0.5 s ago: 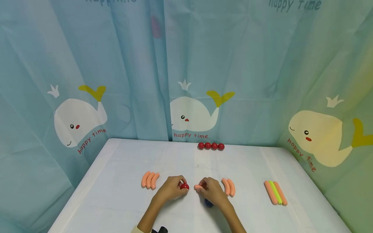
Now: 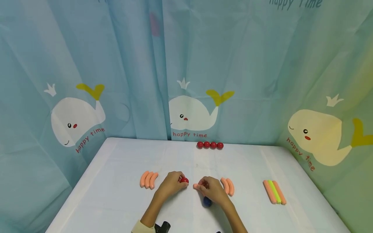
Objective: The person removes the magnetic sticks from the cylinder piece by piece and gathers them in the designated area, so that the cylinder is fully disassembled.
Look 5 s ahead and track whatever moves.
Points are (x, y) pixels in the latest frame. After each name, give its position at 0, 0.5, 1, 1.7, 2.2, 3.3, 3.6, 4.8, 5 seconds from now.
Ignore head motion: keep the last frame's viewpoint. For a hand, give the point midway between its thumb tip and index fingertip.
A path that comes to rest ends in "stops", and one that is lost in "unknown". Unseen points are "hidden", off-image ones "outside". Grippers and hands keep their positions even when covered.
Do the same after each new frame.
red magnetic ball: (184, 181) (188, 157) (191, 148) (194, 145) stops
blue magnetic ball: (207, 201) (207, 202) (206, 201) (207, 202) (206, 202) (206, 202) (206, 202) (191, 182) (191, 182)
left hand: (194, 182) (197, 157) (199, 148) (201, 144) (200, 145) (200, 144) (197, 144) (193, 172) (195, 174)
right hand: (205, 187) (204, 186) (205, 187) (205, 186) (205, 187) (205, 186) (205, 187) (211, 181) (211, 180)

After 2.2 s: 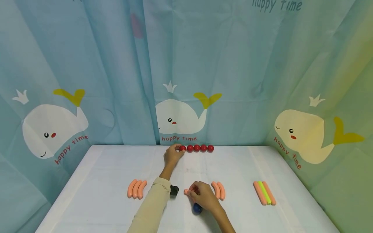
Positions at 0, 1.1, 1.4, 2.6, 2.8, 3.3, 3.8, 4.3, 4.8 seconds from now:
blue magnetic ball: (197, 208) (197, 208) (197, 208) (181, 189) (181, 188) (181, 188) (181, 188) (180, 186) (175, 183)
left hand: (190, 148) (189, 148) (187, 147) (183, 178) (185, 180) (190, 186) (191, 187) (189, 186) (184, 181)
right hand: (196, 192) (196, 192) (196, 192) (202, 185) (201, 184) (195, 190) stops

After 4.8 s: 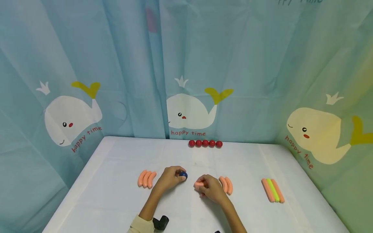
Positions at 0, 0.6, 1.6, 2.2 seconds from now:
blue magnetic ball: (183, 175) (181, 154) (184, 143) (185, 144)
left hand: (192, 175) (190, 153) (193, 143) (192, 143)

